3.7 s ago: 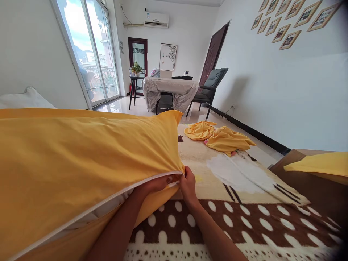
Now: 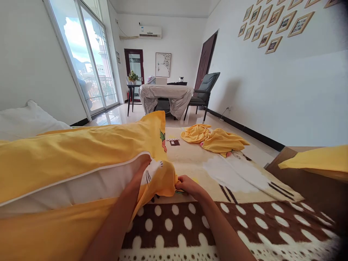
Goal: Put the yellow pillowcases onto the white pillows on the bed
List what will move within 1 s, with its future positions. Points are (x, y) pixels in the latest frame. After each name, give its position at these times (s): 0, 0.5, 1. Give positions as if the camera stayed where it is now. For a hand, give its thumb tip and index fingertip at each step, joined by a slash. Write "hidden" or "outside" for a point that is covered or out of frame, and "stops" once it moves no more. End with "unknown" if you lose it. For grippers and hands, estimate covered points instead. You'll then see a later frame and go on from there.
pillow in yellow carrot-print pillowcase: (87, 178) (91, 182) (93, 182)
right hand: (175, 188)/(175, 189) (181, 185)/(179, 185) (182, 176)/(183, 182)

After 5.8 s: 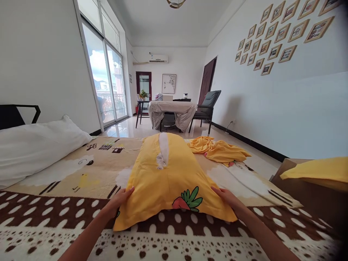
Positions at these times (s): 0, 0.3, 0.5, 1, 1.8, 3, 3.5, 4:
pillow in yellow carrot-print pillowcase: (167, 174) (168, 173) (168, 174) (169, 171) (169, 137) (182, 182) (221, 135) (199, 127)
left hand: (138, 186)/(138, 193) (141, 191)/(142, 191) (135, 197)/(134, 203) (147, 215)/(156, 197) (123, 141)/(128, 141) (165, 243)/(158, 245) (141, 169)/(150, 175) (110, 134)/(111, 136)
right hand: (209, 186)/(208, 193) (212, 190)/(209, 191) (216, 195)/(214, 197) (200, 211)/(193, 194) (222, 143)/(217, 144) (191, 200)/(186, 199) unknown

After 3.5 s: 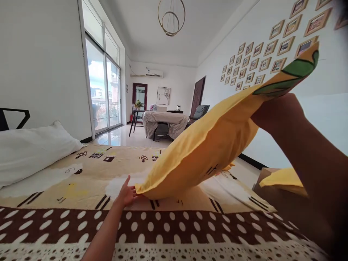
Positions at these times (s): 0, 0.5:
pillow in yellow carrot-print pillowcase: (207, 145) (186, 138)
left hand: (133, 177)/(142, 183) (105, 142)/(105, 143)

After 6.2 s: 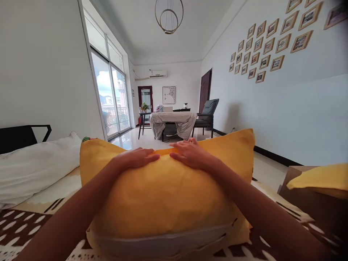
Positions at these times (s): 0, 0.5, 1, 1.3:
pillow in yellow carrot-print pillowcase: (169, 197) (165, 199) (162, 194) (162, 189)
left hand: (153, 154)/(151, 153) (110, 162)/(95, 167) (93, 133)/(76, 144) (118, 152)/(110, 161)
right hand: (178, 148)/(177, 145) (217, 151)/(230, 156) (219, 129)/(234, 134) (198, 147)/(204, 150)

